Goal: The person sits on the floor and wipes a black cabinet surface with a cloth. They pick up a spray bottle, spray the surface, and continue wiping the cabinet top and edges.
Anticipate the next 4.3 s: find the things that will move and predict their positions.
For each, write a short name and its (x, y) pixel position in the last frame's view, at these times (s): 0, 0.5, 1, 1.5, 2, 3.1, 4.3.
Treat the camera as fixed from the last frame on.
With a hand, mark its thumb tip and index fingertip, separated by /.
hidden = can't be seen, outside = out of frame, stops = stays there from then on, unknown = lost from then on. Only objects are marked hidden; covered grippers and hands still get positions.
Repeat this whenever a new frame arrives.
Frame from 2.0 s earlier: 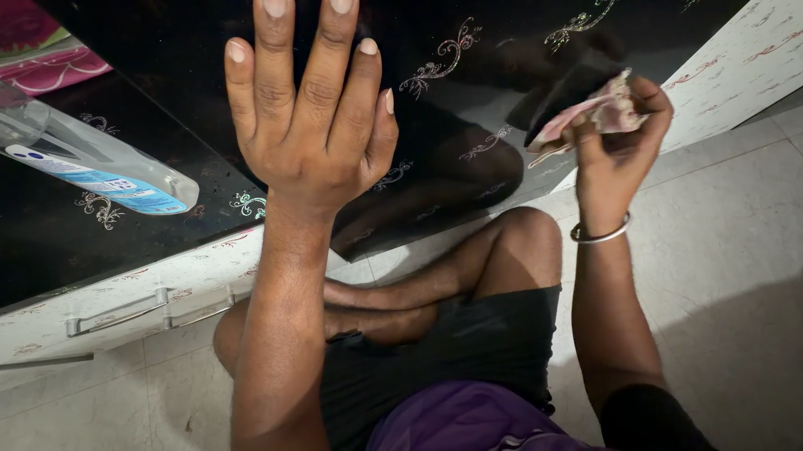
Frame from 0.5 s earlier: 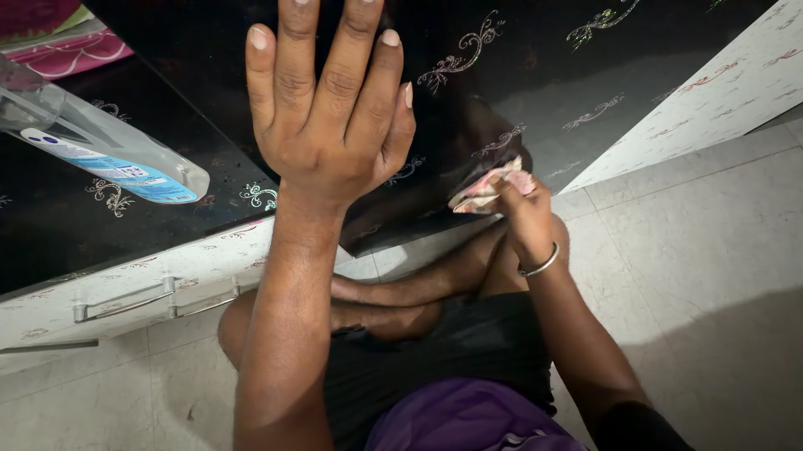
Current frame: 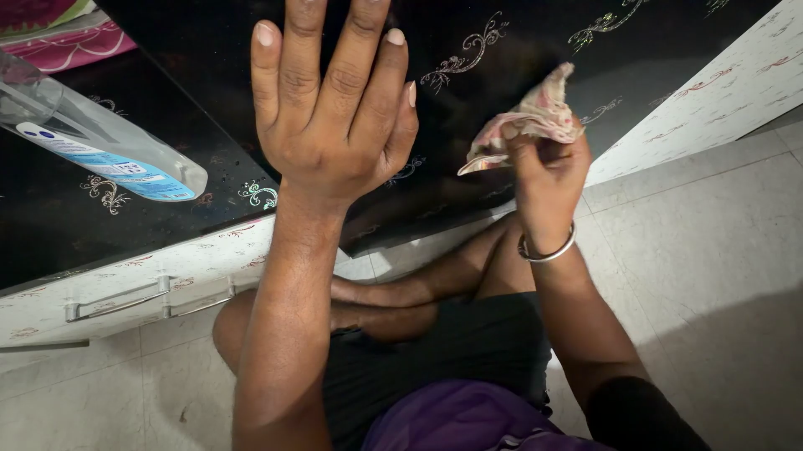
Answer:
floral cleaning cloth: (529, 120) (439, 160) (435, 193) (436, 210) (524, 166) (498, 158) (477, 195)
left hand: (388, 85)/(400, 31) (380, 83)/(392, 31) (383, 81)/(392, 28) (385, 82)/(396, 29) (383, 80)/(396, 32) (388, 87)/(399, 35) (390, 232)/(390, 207)
right hand: (513, 128)/(525, 113) (440, 180)/(438, 162) (435, 207)/(434, 193) (437, 225)/(438, 212) (516, 169)/(529, 161) (495, 170)/(501, 156) (474, 200)/(479, 191)

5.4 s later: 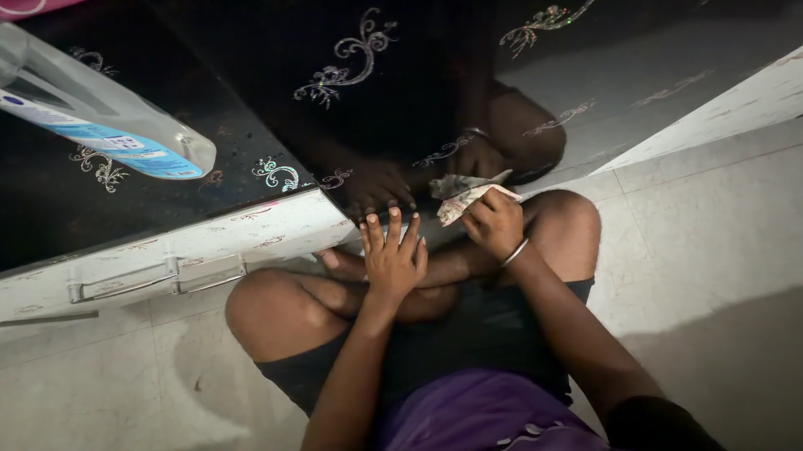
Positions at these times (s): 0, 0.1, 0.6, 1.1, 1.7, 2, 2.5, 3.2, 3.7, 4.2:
floral cleaning cloth: (467, 200) (467, 201) (520, 177) (589, 147) (526, 184) (521, 186) (597, 166) (610, 180) (601, 163) (506, 185)
left hand: (422, 239)/(418, 214) (422, 239)/(418, 214) (423, 239)/(419, 217) (425, 240)/(421, 219) (425, 238)/(419, 219) (425, 238)/(419, 218) (445, 262)/(445, 247) (448, 266)/(431, 251) (455, 287)/(437, 244) (453, 283)/(437, 243)
right hand: (464, 215)/(467, 206) (464, 216)/(468, 208) (516, 179)/(520, 169) (592, 145)/(600, 143) (523, 185)/(533, 180) (518, 191)/(531, 183) (604, 163)/(613, 156) (618, 176)/(619, 168) (603, 160)/(613, 153) (506, 185)/(509, 178)

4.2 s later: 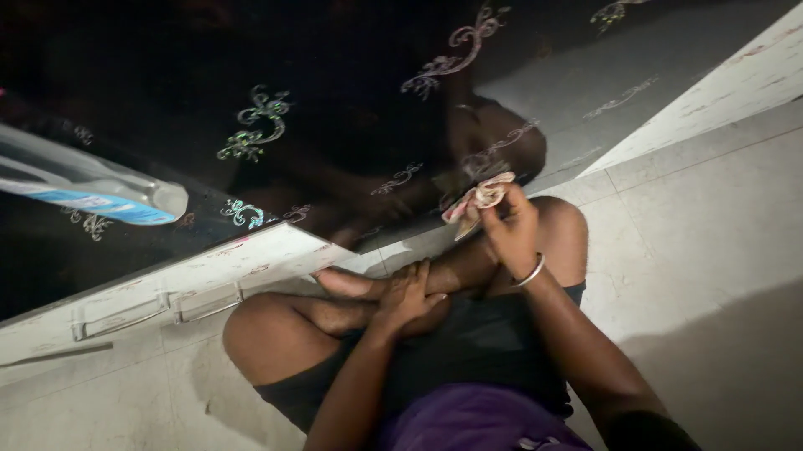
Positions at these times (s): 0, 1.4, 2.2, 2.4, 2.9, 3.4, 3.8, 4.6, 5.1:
floral cleaning cloth: (478, 200) (326, 225) (348, 255) (356, 259) (373, 256) (412, 241) (443, 237) (524, 202) (420, 257)
left hand: (443, 297)/(426, 259) (440, 302)/(422, 272) (436, 288)/(427, 266) (435, 289)/(427, 268) (436, 292)/(429, 271) (441, 291)/(423, 271) (446, 291)/(427, 268) (446, 272)/(438, 251) (397, 257)/(401, 248)
right hand: (478, 200)/(480, 193) (343, 235)/(323, 222) (353, 268)/(337, 264) (366, 270)/(346, 264) (385, 270)/(365, 260) (410, 255)/(409, 246) (451, 230)/(448, 217) (560, 205)/(549, 178) (475, 239)/(455, 233)

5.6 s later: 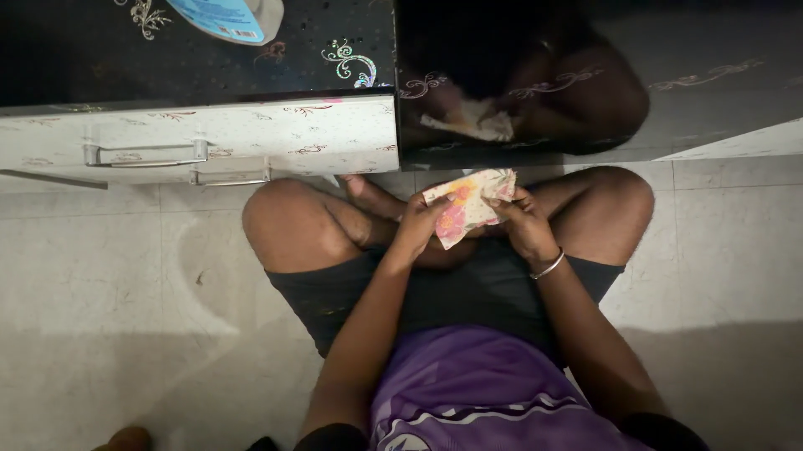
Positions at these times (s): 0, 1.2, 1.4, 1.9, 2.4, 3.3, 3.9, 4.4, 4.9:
floral cleaning cloth: (468, 204) (471, 218) (558, 174) (801, 70) (667, 148) (644, 156) (795, 78) (652, 122) (593, 149)
left hand: (450, 198)/(455, 190) (452, 192)/(465, 199) (451, 190)/(462, 196) (453, 196)/(452, 200) (462, 204)/(455, 204) (469, 208)/(460, 206) (472, 207)/(462, 205) (472, 208)/(463, 205) (477, 206)/(469, 204)
right hand: (498, 203)/(492, 192) (473, 216)/(470, 206) (563, 179)/(569, 163) (786, 93)/outside (670, 160)/(677, 153) (658, 156)/(653, 150) (765, 92)/(786, 88) (643, 144)/(646, 135) (584, 150)/(591, 146)

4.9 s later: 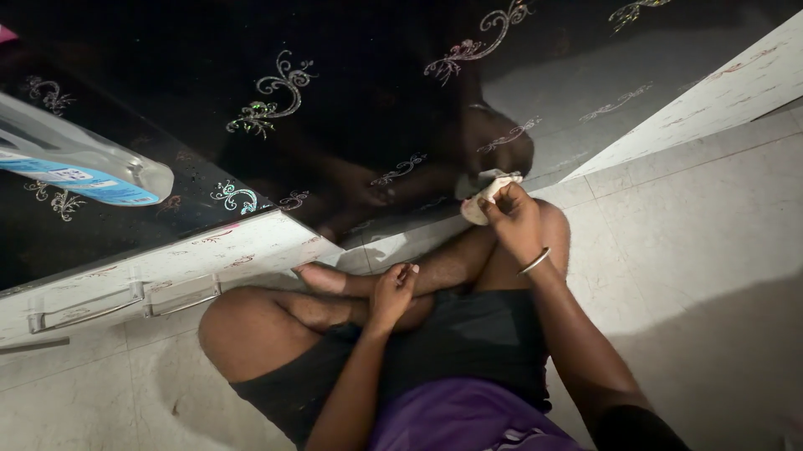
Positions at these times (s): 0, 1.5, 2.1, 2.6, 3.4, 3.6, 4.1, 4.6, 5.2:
floral cleaning cloth: (489, 197) (453, 182) (453, 200) (441, 150) (461, 140) (468, 139) (361, 133) (261, 182) (309, 226)
left hand: (417, 267)/(412, 266) (419, 272)/(412, 271) (421, 277)/(408, 267) (426, 273)/(412, 264) (429, 282)/(415, 268) (429, 280)/(417, 268) (385, 275)/(382, 272) (375, 273)/(374, 271) (289, 283)/(294, 279)
right hand: (483, 200)/(487, 195) (444, 207)/(436, 194) (445, 217)/(444, 208) (440, 151)/(444, 142) (460, 140)/(468, 138) (463, 143)/(475, 139) (355, 180)/(348, 161) (297, 218)/(283, 207) (307, 236)/(301, 215)

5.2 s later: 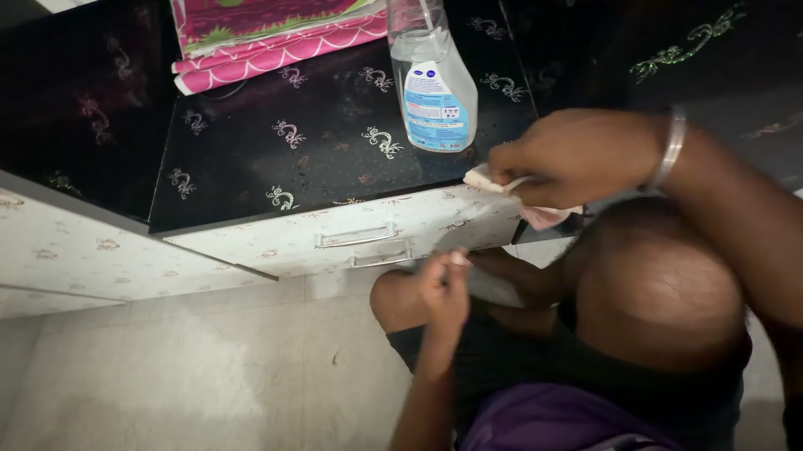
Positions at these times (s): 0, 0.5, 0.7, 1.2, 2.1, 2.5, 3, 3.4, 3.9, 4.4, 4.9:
floral cleaning cloth: (517, 193) (560, 158) (558, 154) (584, 122) (587, 115) (592, 115) (554, 133) (471, 134) (420, 149) (416, 143) (408, 147)
clear spray bottle with blue label: (432, 81) (434, 93) (435, 97) (348, 210) (255, 226) (317, 198) (211, 292) (261, 372) (257, 374) (270, 361) (269, 371)
right hand: (518, 201)/(507, 183) (599, 135)/(588, 125) (600, 125)/(589, 114) (627, 90)/(628, 79) (626, 79)/(637, 63) (631, 79)/(642, 69) (586, 107)/(590, 96) (503, 132)/(499, 111) (445, 176)/(435, 156) (431, 176)/(425, 160) (434, 188)/(421, 160)

